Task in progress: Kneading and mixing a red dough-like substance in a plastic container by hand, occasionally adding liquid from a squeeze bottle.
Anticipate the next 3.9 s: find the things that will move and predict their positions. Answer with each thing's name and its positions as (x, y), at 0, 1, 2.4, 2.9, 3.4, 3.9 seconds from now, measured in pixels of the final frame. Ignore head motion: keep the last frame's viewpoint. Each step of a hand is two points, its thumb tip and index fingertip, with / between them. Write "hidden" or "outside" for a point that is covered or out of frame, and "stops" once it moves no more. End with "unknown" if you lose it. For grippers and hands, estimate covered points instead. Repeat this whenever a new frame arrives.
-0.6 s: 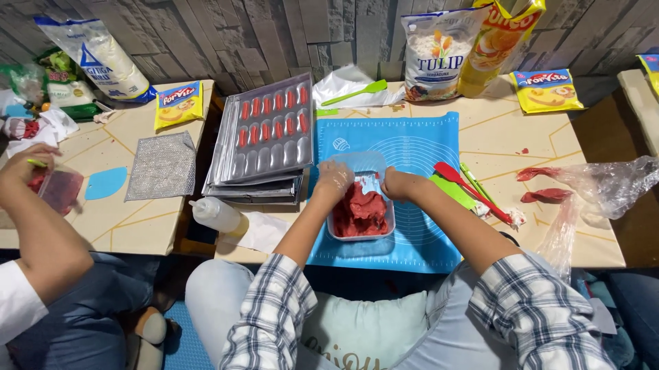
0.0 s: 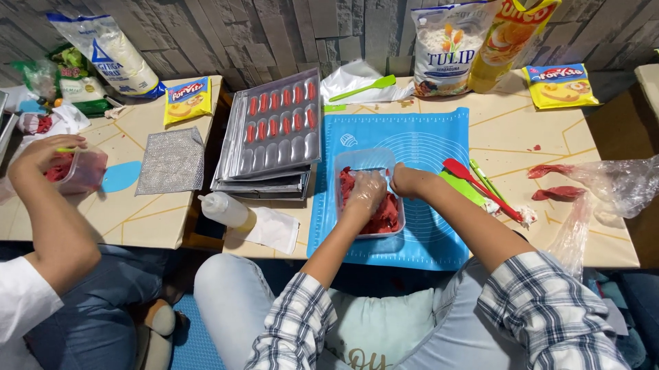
red dough: (371, 206) (370, 204) (373, 209) (373, 208) (384, 217) (380, 213)
left hand: (375, 188)/(379, 184) (384, 199)/(387, 184) (346, 192)/(353, 183) (352, 189)/(363, 172) (377, 188)/(387, 181) (392, 155)/(399, 142)

